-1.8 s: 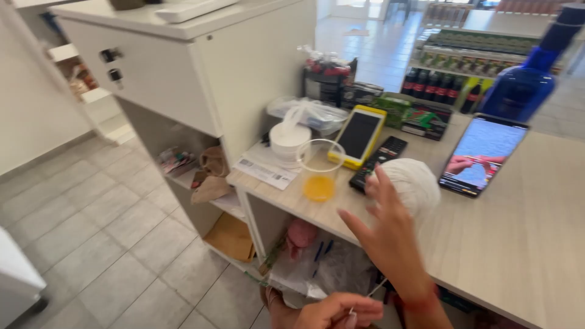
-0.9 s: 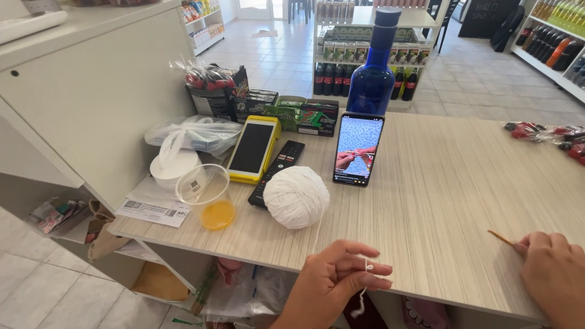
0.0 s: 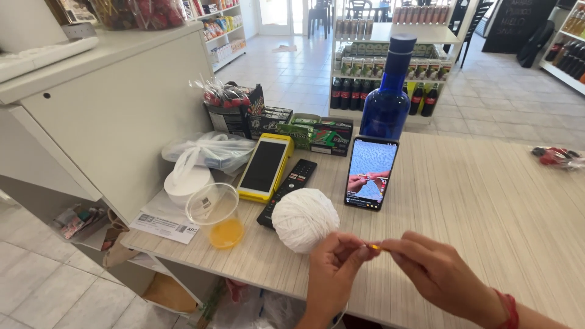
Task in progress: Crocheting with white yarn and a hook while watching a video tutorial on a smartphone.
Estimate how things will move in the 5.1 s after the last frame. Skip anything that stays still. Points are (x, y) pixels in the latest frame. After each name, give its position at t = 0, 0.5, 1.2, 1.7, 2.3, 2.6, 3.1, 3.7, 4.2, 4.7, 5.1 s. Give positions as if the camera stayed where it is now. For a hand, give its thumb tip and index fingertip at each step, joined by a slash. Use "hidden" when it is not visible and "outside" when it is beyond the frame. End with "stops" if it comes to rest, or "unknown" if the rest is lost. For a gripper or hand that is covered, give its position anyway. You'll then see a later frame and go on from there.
gold crochet hook: (384, 249) (390, 250) (392, 249) (389, 248) (386, 248) (392, 255) (390, 257) (400, 260) stops
white yarn strand: (367, 247) (376, 250) (379, 246) (380, 248) (383, 253) (383, 251) (384, 255) (391, 262) (390, 261) (391, 257) (387, 255)
left hand: (368, 247)/(365, 245) (380, 251)/(376, 247) (380, 251)/(379, 243) (381, 247)/(377, 246) (386, 256)/(382, 251) (380, 249)/(377, 252) (389, 260)/(382, 250) (384, 257)/(389, 260) (386, 258)/(381, 265) (398, 264)/(395, 257) (395, 264)/(390, 255)
right hand: (395, 256)/(377, 245) (403, 260)/(391, 245) (408, 258)/(395, 243) (409, 260)/(393, 244) (402, 266)/(388, 244) (399, 269)/(387, 252) (399, 267)/(385, 255) (403, 269)/(399, 279) (398, 275)/(397, 282) (396, 270)/(392, 279) (394, 270)/(390, 274)

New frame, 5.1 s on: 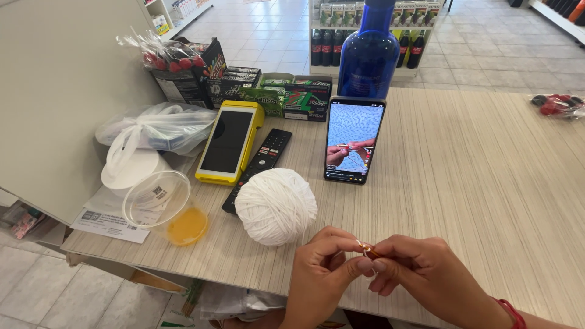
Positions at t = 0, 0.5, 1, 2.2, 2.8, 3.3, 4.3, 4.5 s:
gold crochet hook: (374, 254) (378, 254) (378, 251) (389, 265) (389, 277) (376, 259) (378, 245) (378, 248)
white yarn strand: (364, 250) (363, 250) (364, 251) (373, 268) (376, 281) (375, 261) (368, 244) (370, 249)
left hand: (372, 261)/(366, 251) (364, 251)/(362, 257) (365, 254)/(363, 258) (375, 268)/(373, 269) (377, 282)/(374, 281) (372, 261)/(371, 263) (361, 250)/(365, 245) (365, 254)/(374, 251)
right hand: (372, 264)/(368, 269) (378, 262)/(373, 257) (395, 259)/(384, 243) (402, 264)/(395, 262) (396, 271)/(389, 277) (386, 264)/(365, 259) (389, 259)/(377, 253) (389, 260)/(378, 251)

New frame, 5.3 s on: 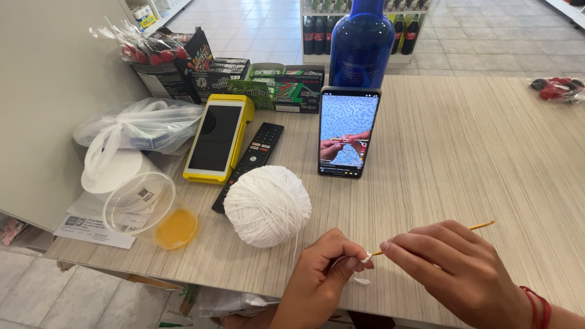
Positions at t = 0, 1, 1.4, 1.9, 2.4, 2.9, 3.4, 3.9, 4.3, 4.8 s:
gold crochet hook: (425, 240) (376, 243) (377, 239) (374, 242) (375, 241) (377, 238) (377, 239) (378, 236) (377, 231) (381, 232)
white yarn strand: (367, 259) (364, 239) (365, 237) (364, 236) (364, 236) (369, 233) (371, 235) (371, 230) (370, 227) (373, 234)
left hand: (361, 257)/(369, 261) (361, 248)/(365, 237) (360, 243)/(364, 234) (362, 243)/(366, 233) (364, 239)/(364, 234) (368, 233)/(367, 231) (370, 240)/(372, 236) (369, 233)/(368, 225) (365, 237)/(368, 225) (372, 245)/(373, 234)
right hand: (407, 262)/(389, 251) (389, 252)/(367, 245) (392, 248)/(374, 241) (391, 248)/(375, 246) (390, 249)/(377, 245) (389, 246)/(378, 247) (390, 247)/(381, 248) (386, 243)/(383, 251) (382, 235)/(375, 238) (389, 238)/(383, 231)

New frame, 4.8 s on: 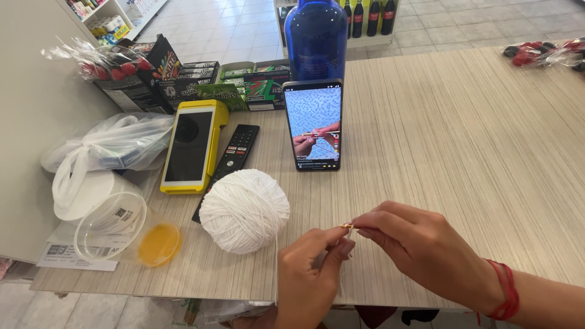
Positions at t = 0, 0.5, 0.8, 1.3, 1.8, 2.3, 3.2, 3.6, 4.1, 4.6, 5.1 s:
gold crochet hook: (355, 227) (402, 225) (405, 222) (409, 227) (398, 233) (387, 253) (366, 249) (369, 230) (367, 236) (407, 222) (413, 222)
white yarn strand: (349, 229) (349, 236) (349, 242) (350, 254) (354, 273) (358, 291) (350, 242) (348, 227) (358, 240) (355, 247) (355, 257)
left hand: (348, 241)/(350, 229) (350, 249)/(350, 241) (348, 247)/(351, 246) (350, 253)/(351, 261) (357, 270)/(357, 276) (361, 285)/(360, 291) (342, 246)/(347, 240) (341, 233)/(345, 225) (358, 257)/(363, 242) (356, 259)/(360, 253) (356, 262)/(354, 263)
right hand: (363, 232)/(357, 225) (376, 237)/(361, 224) (379, 236)/(365, 230) (381, 243)/(369, 241) (389, 237)/(372, 258) (379, 257)/(369, 279) (378, 246)/(357, 250) (376, 231)/(366, 238) (373, 243)/(365, 230) (394, 232)/(372, 227) (390, 242)/(377, 238)

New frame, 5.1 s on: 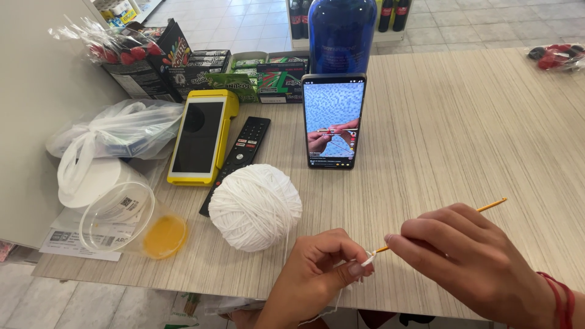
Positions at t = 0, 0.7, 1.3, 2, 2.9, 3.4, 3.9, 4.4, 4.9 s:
gold crochet hook: (435, 228) (425, 231) (389, 253) (385, 244) (381, 233) (384, 230) (385, 232) (384, 227) (403, 216)
white yarn strand: (368, 260) (372, 266) (371, 266) (368, 246) (367, 227) (370, 231) (370, 233) (364, 232) (360, 227)
left hand: (369, 265)/(367, 266) (372, 269)/(370, 272) (370, 266)/(372, 268) (364, 253)/(371, 243) (374, 237)/(370, 224) (378, 247)/(373, 217) (377, 249)/(372, 218) (372, 250)/(367, 219) (372, 247)/(364, 209)
right hand: (409, 248)/(395, 243) (413, 237)/(395, 249) (397, 246)/(388, 253) (393, 241)/(369, 241) (391, 233)/(375, 237) (396, 230)/(380, 237) (394, 230)/(381, 239) (395, 233)/(385, 226) (382, 244)/(378, 235)

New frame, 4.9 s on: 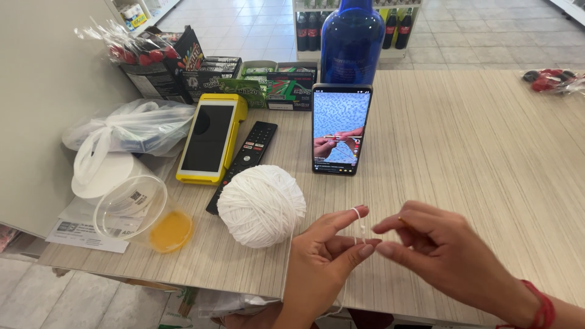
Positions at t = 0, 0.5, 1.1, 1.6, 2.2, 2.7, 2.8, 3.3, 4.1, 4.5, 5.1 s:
gold crochet hook: (401, 220) (398, 230) (396, 238) (398, 240) (398, 239) (377, 247) stops
white yarn strand: (361, 228) (369, 238) (360, 237) (374, 247) (373, 249) (362, 246) (360, 245) (361, 245) (363, 241) (355, 248) (356, 244)
left hand: (372, 248)/(365, 212) (376, 257)/(356, 197) (333, 250)/(330, 251) (376, 258)/(371, 252) (375, 252)/(374, 248) (360, 244)/(358, 243) (358, 242)/(358, 242) (358, 243)/(357, 241) (363, 244)/(361, 238) (371, 252)/(369, 242) (339, 248)/(352, 248)
right hand: (381, 246)/(377, 238) (370, 247)/(381, 260) (379, 248)/(385, 250) (381, 254)/(385, 251) (379, 254)/(384, 254) (387, 256)/(366, 238) (388, 256)/(369, 238) (390, 253)/(375, 239) (385, 254)/(365, 232) (381, 259)/(360, 243) (385, 255)/(364, 244)

